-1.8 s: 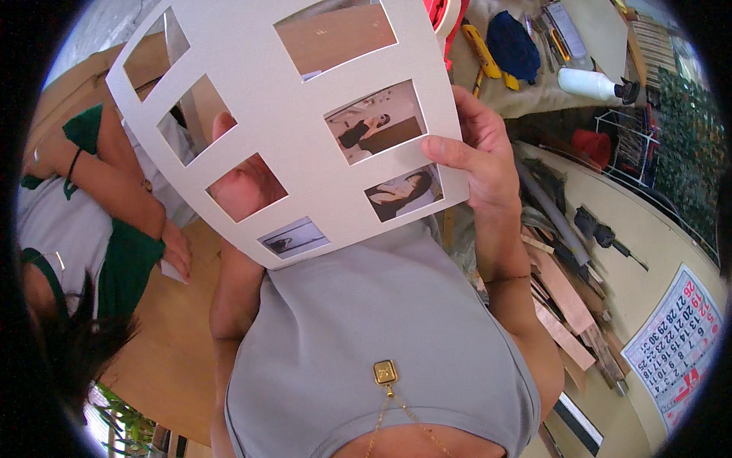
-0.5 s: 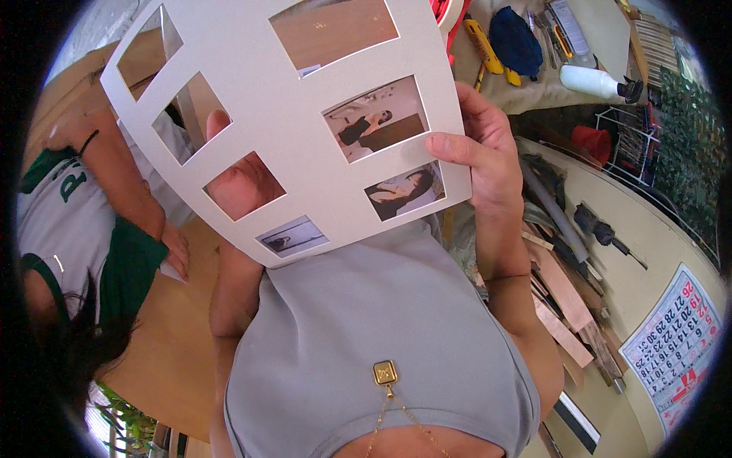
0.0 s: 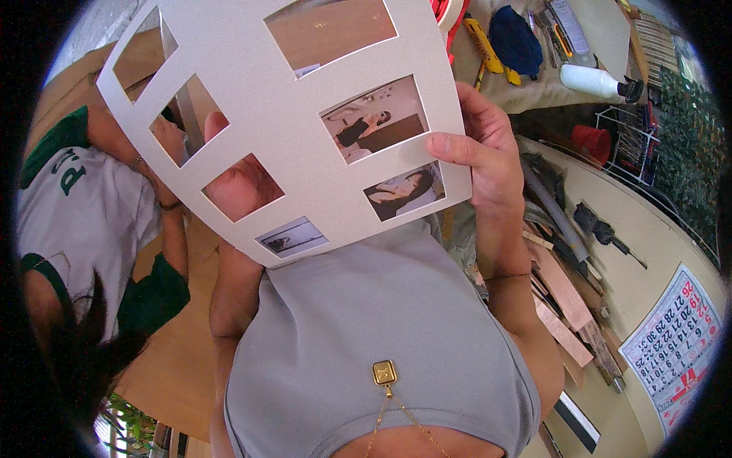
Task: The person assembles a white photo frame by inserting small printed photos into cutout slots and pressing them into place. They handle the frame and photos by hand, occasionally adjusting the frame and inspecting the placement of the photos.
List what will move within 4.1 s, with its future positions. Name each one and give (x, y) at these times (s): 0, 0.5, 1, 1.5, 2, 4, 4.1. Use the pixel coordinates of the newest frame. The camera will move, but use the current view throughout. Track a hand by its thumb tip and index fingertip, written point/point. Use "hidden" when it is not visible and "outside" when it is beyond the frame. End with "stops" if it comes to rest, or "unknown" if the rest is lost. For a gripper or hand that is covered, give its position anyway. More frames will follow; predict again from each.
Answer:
white photo mat with cutouts and photos: (274, 111) (272, 113) (272, 112) (269, 110) (300, 43) (319, 116) (319, 117)
left hand: (215, 136)/(243, 117) (217, 134)/(247, 115) (221, 128)/(254, 110) (227, 124)/(260, 107) (227, 93)/(265, 73) (331, 90)/(329, 68) (330, 89)/(329, 68)
right hand: (432, 147)/(420, 85) (432, 146)/(419, 83) (433, 147)/(420, 86) (435, 142)/(417, 75) (502, 87)/(481, 12) (404, 108)/(362, 71) (401, 110)/(362, 71)

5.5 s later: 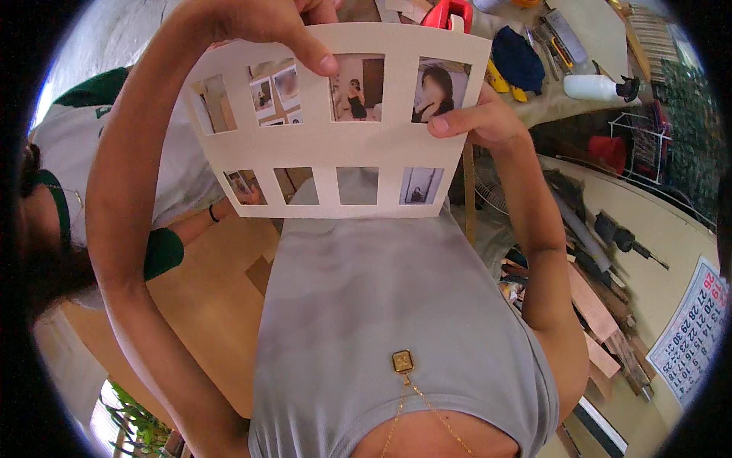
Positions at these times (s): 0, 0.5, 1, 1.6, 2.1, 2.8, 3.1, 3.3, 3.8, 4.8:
white photo mat with cutouts and photos: (323, 147) (321, 158) (322, 160) (323, 159) (326, 152) (323, 150) (324, 154) (324, 157) stops
left hand: (331, 78)/(311, 75) (326, 88)/(316, 83) (332, 90)/(318, 85) (334, 95)/(317, 87) outside (312, 94)/(308, 69) (320, 95)/(320, 80) (322, 100)/(322, 82) (318, 110)/(318, 94) (323, 109)/(325, 91)
right hand: (431, 130)/(404, 74) (427, 122)/(403, 84) (430, 126)/(402, 89) (433, 125)/(409, 91) (443, 123)/(417, 88) (444, 122)/(420, 88) (448, 128)/(422, 90) (450, 135)/(422, 89) (453, 150)/(423, 91) (460, 151)/(430, 92)

